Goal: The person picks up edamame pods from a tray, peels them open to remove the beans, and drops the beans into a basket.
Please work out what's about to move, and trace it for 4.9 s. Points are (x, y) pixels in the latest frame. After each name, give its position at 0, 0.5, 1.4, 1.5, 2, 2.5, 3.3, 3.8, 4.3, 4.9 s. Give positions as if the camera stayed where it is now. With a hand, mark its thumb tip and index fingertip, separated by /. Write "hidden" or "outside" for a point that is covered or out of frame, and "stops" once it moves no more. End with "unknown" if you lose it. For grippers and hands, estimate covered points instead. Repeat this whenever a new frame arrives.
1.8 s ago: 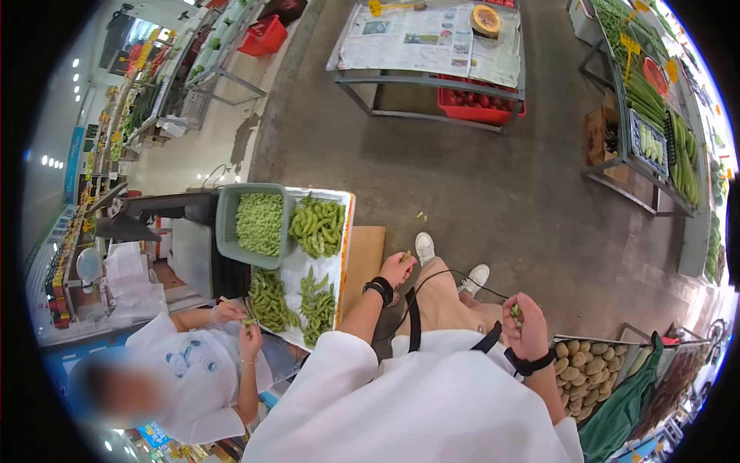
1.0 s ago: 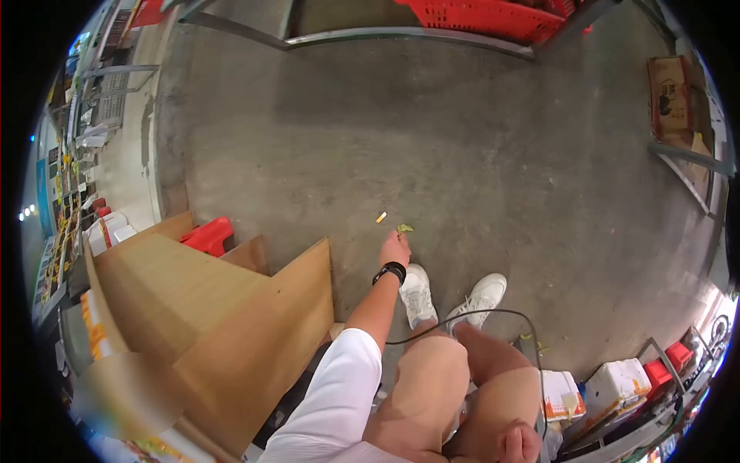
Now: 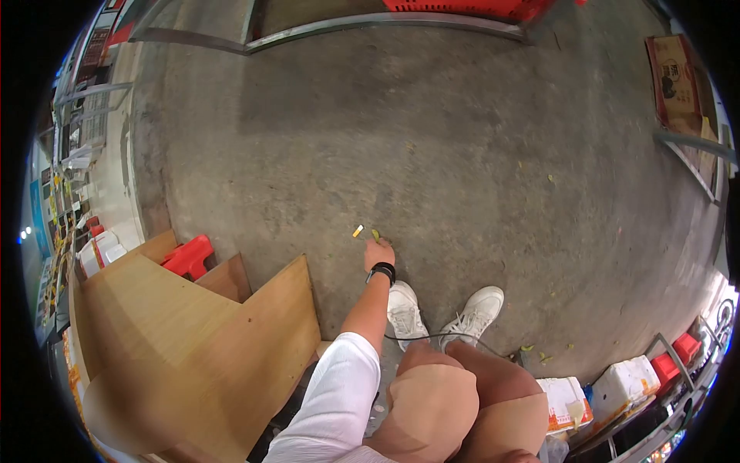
green edamame pod husk: (376, 235) (389, 269) hidden hidden hidden hidden hidden hidden hidden hidden
left hand: (382, 240)/(377, 245) (409, 264)/(416, 276) unknown
right hand: (520, 460)/outside outside unknown

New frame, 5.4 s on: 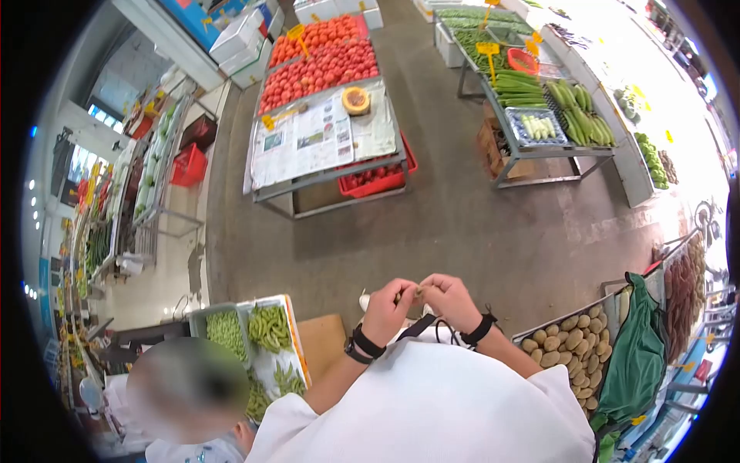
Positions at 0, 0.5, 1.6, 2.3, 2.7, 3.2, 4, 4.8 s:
green edamame pod: (419, 292) (320, 306) (300, 324) (418, 263) (447, 267) (433, 283) (423, 291) (425, 274)
left hand: (413, 288)/(414, 290) (314, 305)/(318, 306) (293, 311)/(299, 298) (413, 278)/(413, 274) (438, 278)/(438, 277) (423, 291)/(427, 288) (417, 302)/(418, 298) (415, 283)/(416, 277)
right hand: (423, 288)/(421, 293) (386, 307)/(397, 313) (348, 348)/(350, 348) (424, 271)/(424, 267) (450, 281)/(444, 278) (436, 292)/(436, 292) (423, 300)/(421, 302) (422, 281)/(423, 285)

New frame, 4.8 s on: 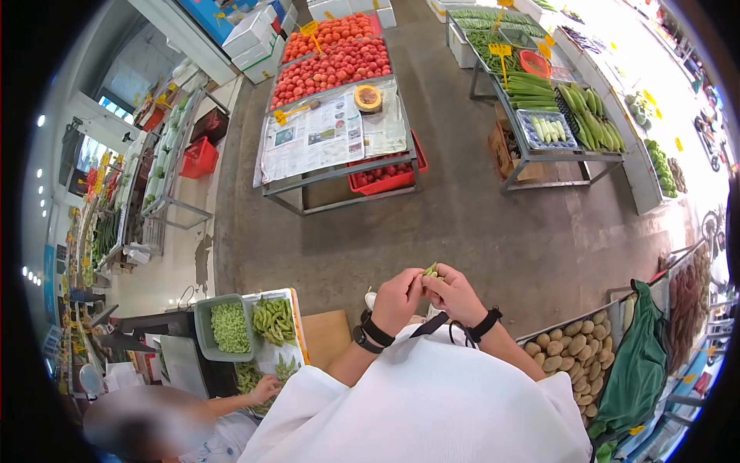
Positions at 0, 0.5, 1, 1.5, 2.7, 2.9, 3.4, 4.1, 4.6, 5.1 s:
green edamame pod: (430, 271) (436, 269) (423, 281) (400, 294) (350, 324) (343, 328) hidden hidden hidden hidden
green edamame pod: hidden hidden hidden hidden hidden hidden hidden hidden (289, 341) (306, 326)
handful of shelled green beans: hidden hidden hidden hidden hidden hidden (365, 337) (337, 342) (314, 346) (331, 336)
left hand: (421, 279)/(422, 273) (425, 278)/(427, 272) (412, 290)/(414, 283) (388, 310)/(395, 298) (360, 338)/(360, 336) (331, 331)/(334, 328) (262, 343)/(263, 341) (265, 335)/(265, 326) (278, 328)/(284, 313) (305, 337)/(310, 329)
right hand: (427, 278)/(428, 281) (433, 278)/(432, 279) (415, 292)/(414, 287) (391, 307)/(391, 304) (369, 323)/(369, 330) (355, 323)/(352, 329) (353, 326)/(350, 331) (313, 344)/(313, 343) (301, 350)/(306, 348) (317, 337)/(318, 335)

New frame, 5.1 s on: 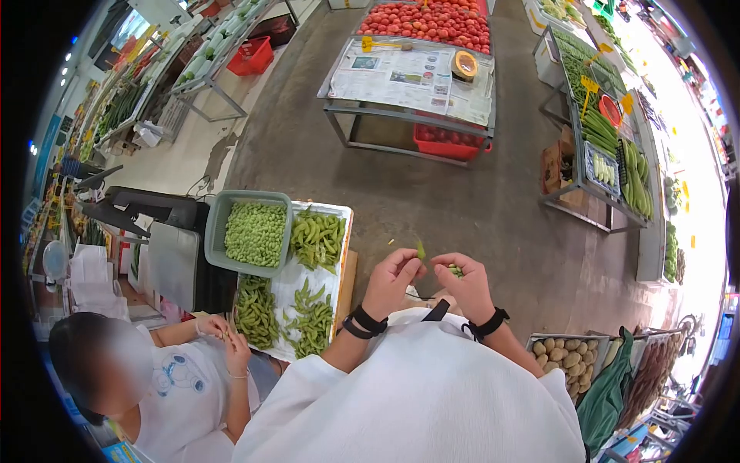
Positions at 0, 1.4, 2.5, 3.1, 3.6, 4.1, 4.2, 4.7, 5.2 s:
green edamame pod: (421, 251) (436, 260) (431, 278) (426, 282) (409, 287) hidden hidden hidden hidden
handful of shelled green beans: (456, 270) (455, 273) hidden hidden hidden (407, 273) (402, 270) hidden hidden
left hand: (417, 264)/(421, 257) (428, 271)/(430, 271) (423, 265)/(426, 271) (423, 272)/(425, 270) (399, 276)/(405, 280) (291, 270)/(295, 270) (292, 265)/(294, 263) (308, 300)/(311, 294) (302, 322)/(297, 317)
right hand: (439, 267)/(434, 265) (439, 275)/(438, 272) (435, 280)/(431, 284) (433, 277)/(431, 284) (413, 279)/(409, 283) (401, 259)/(393, 265) (398, 253)/(389, 260) (280, 220)/(274, 236) (292, 250)/(292, 257)

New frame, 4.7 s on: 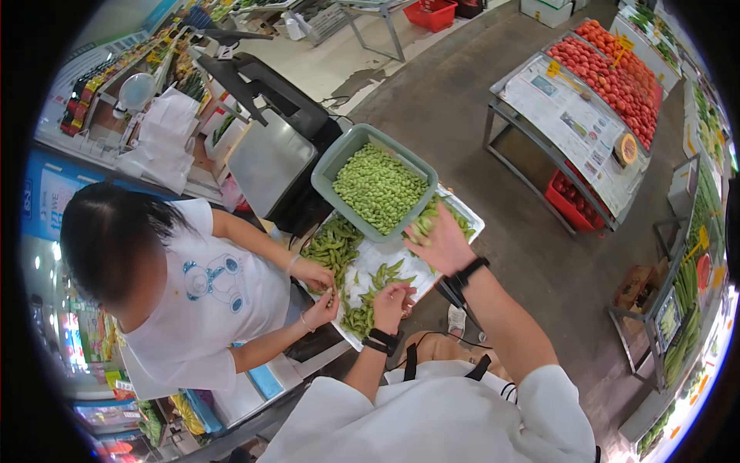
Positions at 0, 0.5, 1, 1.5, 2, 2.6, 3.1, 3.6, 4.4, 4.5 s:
handful of edamame pods: hidden hidden hidden hidden (389, 282) (380, 279) (413, 297) (486, 322) (571, 377) (577, 379)
green edamame pod: hidden hidden hidden hidden hidden hidden (431, 297) (524, 322) (592, 390) (593, 393)
left hand: (402, 289)/(408, 284) (377, 301)/(374, 293) (411, 308)/(411, 274) (401, 310)/(403, 280) (396, 294)/(389, 279) (384, 288)/(376, 276) (419, 307)/(421, 294) (486, 334)/(497, 320) (581, 375)/(579, 375) (584, 383)/(581, 382)
right hand: (437, 206)/(415, 214) (424, 239)/(416, 242) (456, 324)/(451, 322) (467, 325)/(460, 323) (469, 320)/(462, 318) (471, 314)/(463, 315) (443, 311)/(439, 299) (523, 324)/(520, 321) (589, 394)/(585, 390) (589, 398)/(587, 392)

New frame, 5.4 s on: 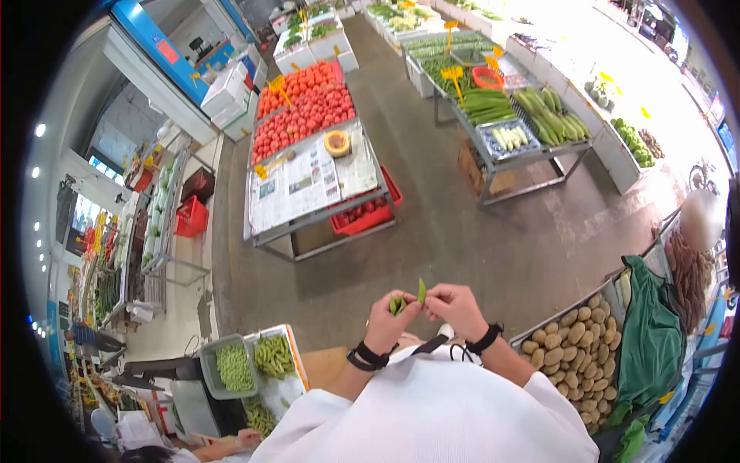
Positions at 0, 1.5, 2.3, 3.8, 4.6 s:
handful of edamame pods: (397, 306) (400, 303) (396, 308) (389, 317) (266, 386)
green edamame pod: (422, 292) (425, 291) (425, 294) (406, 295) hidden
left hand: (417, 304)/(415, 302) (415, 301)/(416, 298) (413, 304)/(412, 303) (403, 312)/(401, 310) (267, 376)/(270, 379)
right hand: (429, 299)/(425, 301) (422, 299)/(424, 301) (424, 304)/(419, 303) (408, 311)/(406, 310) (371, 321)/(369, 329)

